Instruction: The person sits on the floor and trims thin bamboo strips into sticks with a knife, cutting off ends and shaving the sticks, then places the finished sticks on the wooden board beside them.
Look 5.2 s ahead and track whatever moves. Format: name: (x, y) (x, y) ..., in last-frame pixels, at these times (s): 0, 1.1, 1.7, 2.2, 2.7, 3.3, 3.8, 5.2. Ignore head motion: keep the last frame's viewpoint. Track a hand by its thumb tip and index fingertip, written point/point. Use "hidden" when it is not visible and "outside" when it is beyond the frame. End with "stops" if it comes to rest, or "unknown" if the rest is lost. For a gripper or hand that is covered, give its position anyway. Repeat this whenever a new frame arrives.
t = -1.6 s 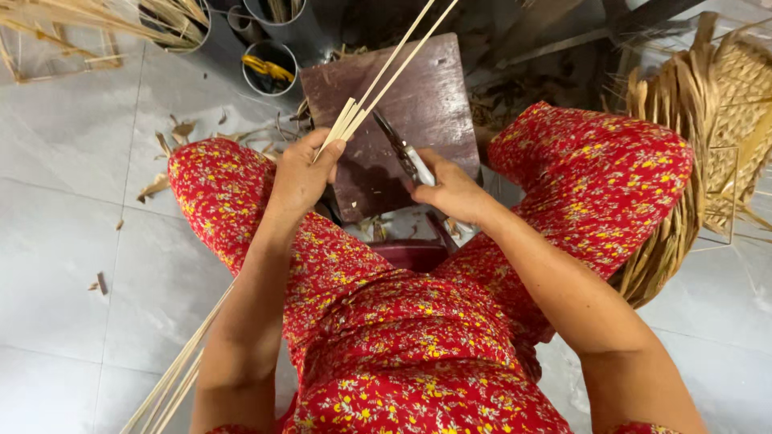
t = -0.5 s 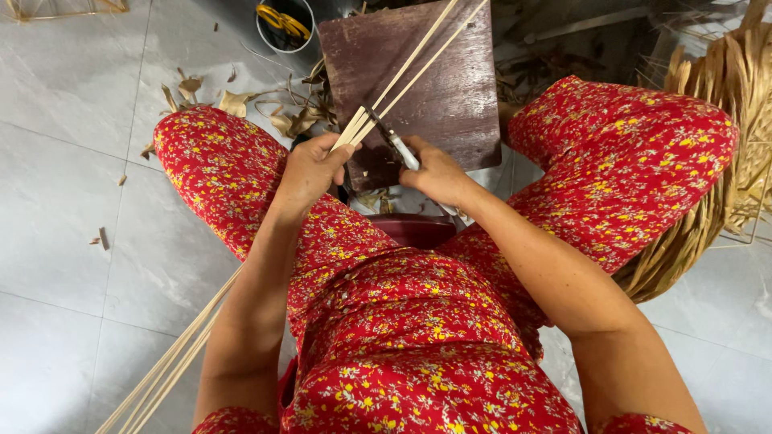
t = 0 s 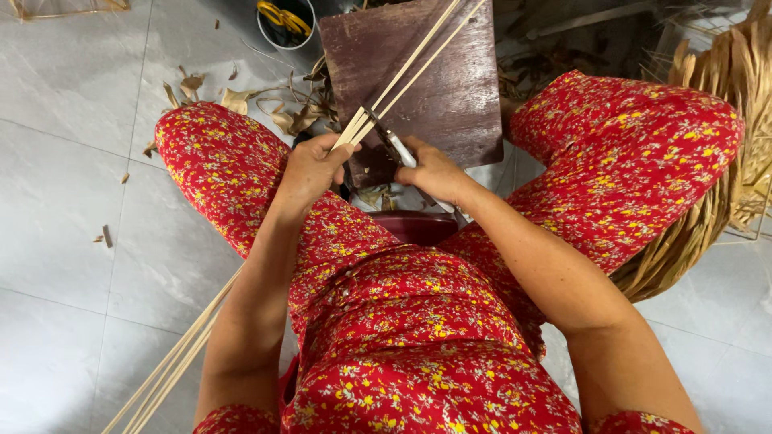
pruning shears with pale handles: (394, 142) (382, 160) (381, 165) (423, 103) (377, 62) (345, 21) (326, 34) (374, 12)
bundle of long bamboo strips: (235, 280) (220, 304) (329, 146) (199, 93) (125, 144) (200, 95) (167, 83) (49, 11)
left hand: (349, 147)/(358, 147) (349, 164)/(351, 166) (324, 153)/(333, 164) (206, 93)/(213, 99) (311, 52)/(298, 35) (377, 81)/(354, 32) (351, 95)/(338, 21) (241, 5)/outside
right hand: (398, 178)/(398, 147) (385, 188)/(382, 165) (385, 189)/(399, 150) (402, 123)/(403, 115) (370, 100)/(381, 34) (354, 55)/outside (366, 73)/outside (392, 57)/outside

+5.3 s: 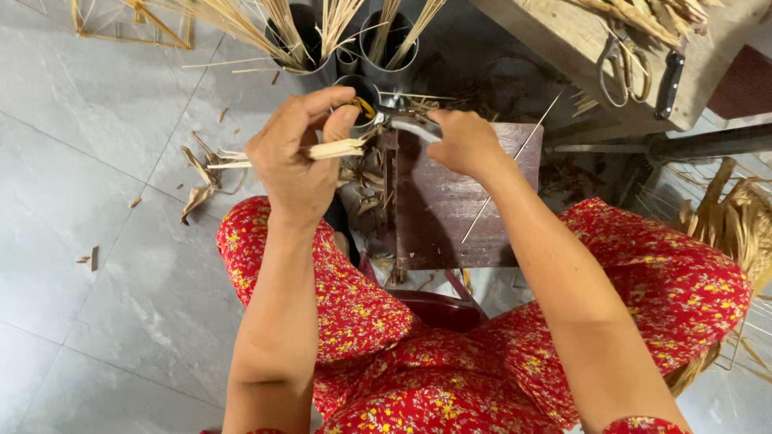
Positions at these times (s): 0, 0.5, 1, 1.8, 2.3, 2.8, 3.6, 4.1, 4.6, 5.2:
bundle of long bamboo strips: hidden (304, 66) (375, 158) outside hidden hidden outside stops
thin bamboo stick: (420, 96) (420, 96) (420, 96) (420, 96) (420, 96) (420, 96) (420, 96) (383, 129) (480, 81) (516, 125)
left hand: (353, 105)/(339, 87) (363, 118)/(349, 108) (436, 158)/(435, 139) (457, 166)/(446, 157) (476, 141)/(481, 113) (476, 141)/(481, 125) (377, 82)/(386, 71) (350, 104)/(356, 96) (411, 89)/(391, 46) (455, 212)/(493, 214)
right hand: (433, 148)/(429, 114) (352, 114)/(360, 112) (307, 202)/(305, 168) (664, 127)/(635, 93) outside unknown

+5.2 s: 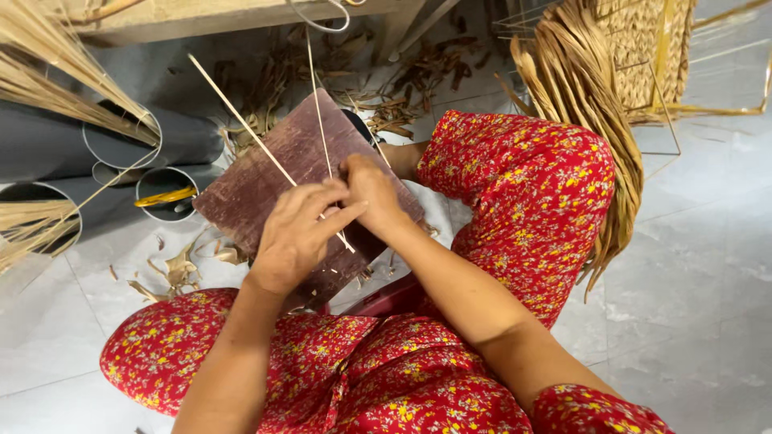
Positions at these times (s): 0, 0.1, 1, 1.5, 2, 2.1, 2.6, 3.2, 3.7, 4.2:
thin bamboo stick: (268, 151) (280, 170) (275, 167) (284, 146) (294, 172) (326, 177) (407, 425) (328, 242) (308, 226) (305, 237)
thin bamboo stick: (321, 123) (321, 123) (321, 123) (314, 144) (285, 192) (300, 212) (335, 305) (341, 233) (325, 223) (327, 249)
thin bamboo stick: (373, 136) (373, 136) (377, 90) (379, 63) (365, 67) (354, 79) (411, 184) (231, 23) stops
left hand: (333, 223)/(361, 203) (334, 224)/(358, 204) (355, 225)/(356, 219) (352, 203)/(350, 194) (348, 183)/(357, 171) (362, 190)/(367, 183) (359, 244)/(348, 224) (249, 139)/(267, 123) (252, 154)/(262, 137) (280, 199)/(291, 182)
right hand: (328, 177)/(346, 167) (327, 183)/(341, 173) (375, 134)/(383, 129) (366, 97)/(376, 80) (356, 84)/(357, 74) (349, 91)/(340, 92) (385, 209)/(373, 205) (298, 121)/(293, 116) (253, 103)/(239, 67) (334, 48)/(322, 45)

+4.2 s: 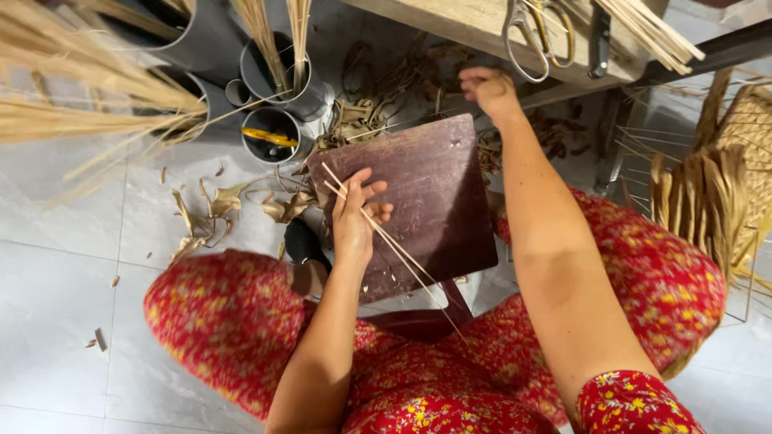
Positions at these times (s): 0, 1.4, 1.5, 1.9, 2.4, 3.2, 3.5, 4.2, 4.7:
thin bamboo stick: (380, 229) (375, 228) (380, 224) (387, 212) (370, 249) (367, 287) (361, 308) (411, 286) (415, 183)
thin bamboo stick: (394, 250) (384, 248) (382, 232) (390, 214) (362, 233) (365, 253) (362, 265) (395, 244) (404, 172)
thin bamboo stick: (410, 122) (404, 87) (419, 96) (416, 165) (332, 203) (344, 210) (344, 216) (412, 183) (416, 150)
black-handled knife: (601, 24) (601, 24) (601, 24) (601, 24) (591, 10) (512, 135) (518, 236) (455, 281) (466, 226)
left hand: (353, 181)/(366, 170) (343, 176)/(360, 172) (340, 159)/(359, 153) (352, 133)/(369, 119) (301, 171)/(310, 157) (311, 193)/(322, 185) (313, 196)/(326, 190) (405, 182)/(421, 172) (417, 142)/(428, 135)
right hand: (460, 74)/(451, 67) (464, 107)/(459, 110) (473, 116)/(465, 114) (442, 216)/(439, 214) (544, 25)/outside (478, 116)/(476, 98) (492, 185)/(490, 163) (403, 228)/(403, 214) (420, 188)/(419, 189)

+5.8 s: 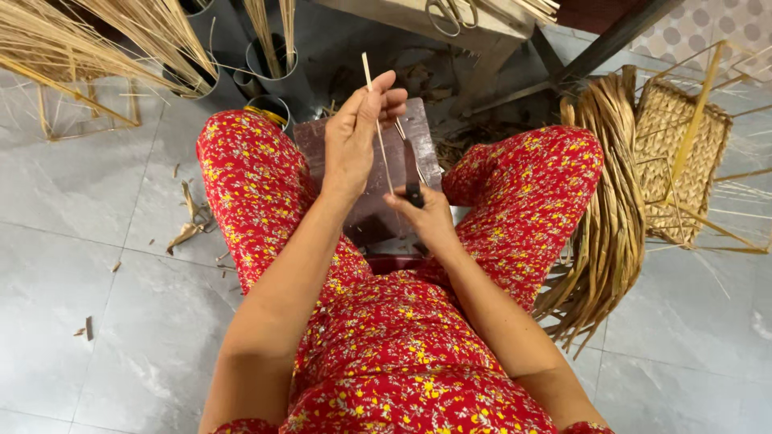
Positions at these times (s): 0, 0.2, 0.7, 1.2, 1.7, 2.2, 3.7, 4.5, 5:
thin bamboo stick: (408, 157) (404, 172) stops
thin bamboo stick: (380, 139) (368, 163) (253, 300) (311, 240) (312, 226) (312, 231) (291, 231) (282, 232) (283, 235)
black-handled knife: (413, 183) (411, 197) (481, 209) (454, 243) (457, 267) (445, 292) (443, 292) (442, 289) (442, 286)
left hand: (371, 96)/(388, 80) (363, 112)/(373, 81) (384, 307)/(426, 296) (397, 220)/(400, 209) (397, 233)/(399, 223) (406, 253)/(403, 238) (408, 258)/(405, 245) (407, 252)/(407, 242) (408, 248)/(405, 240)
right hand: (389, 198)/(392, 196) (393, 212)/(391, 201) (470, 214)/(475, 180) (447, 245)/(433, 207) (472, 263)/(426, 225) (463, 277)/(428, 240) (459, 278)/(433, 249) (456, 276)/(438, 252) (454, 268)/(437, 247)

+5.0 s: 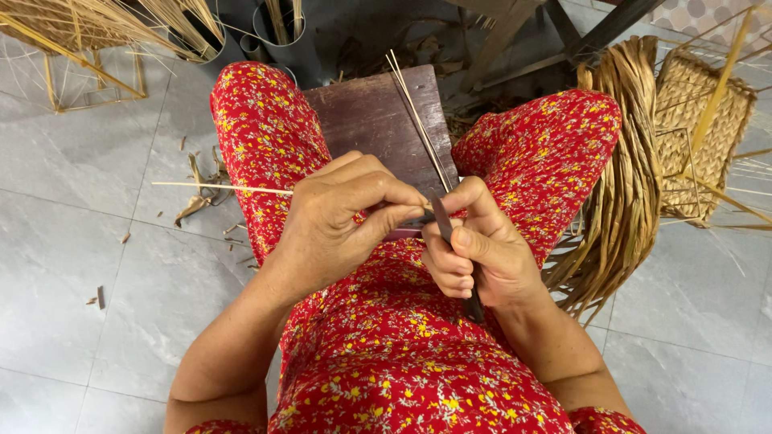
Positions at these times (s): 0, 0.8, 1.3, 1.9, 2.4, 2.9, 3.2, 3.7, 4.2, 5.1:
thin bamboo stick: (292, 193) (327, 206) (335, 204) (389, 195) (468, 109) (496, 116) (517, 134) (465, 150) (449, 196) (421, 136)
black-handled knife: (451, 245) (462, 239) (446, 240) (460, 242) (438, 206) (464, 189) (503, 147) (467, 185) (526, 129) (452, 188)
left hand: (417, 209)/(414, 200) (416, 216)/(417, 204) (417, 215)/(416, 205) (403, 206)/(397, 186) (413, 245)/(397, 241) (395, 251)/(376, 257) (385, 270)/(369, 269) (433, 202)/(436, 214) (409, 239)/(409, 250) (412, 188)/(407, 192)
right hand: (463, 230)/(446, 210) (476, 226)/(462, 212) (453, 222)/(440, 207) (470, 233)/(461, 215) (429, 218)/(446, 194) (455, 188)/(475, 165) (501, 160)/(519, 139) (452, 181)/(469, 150) (520, 142)/(530, 119) (429, 168)/(428, 159)

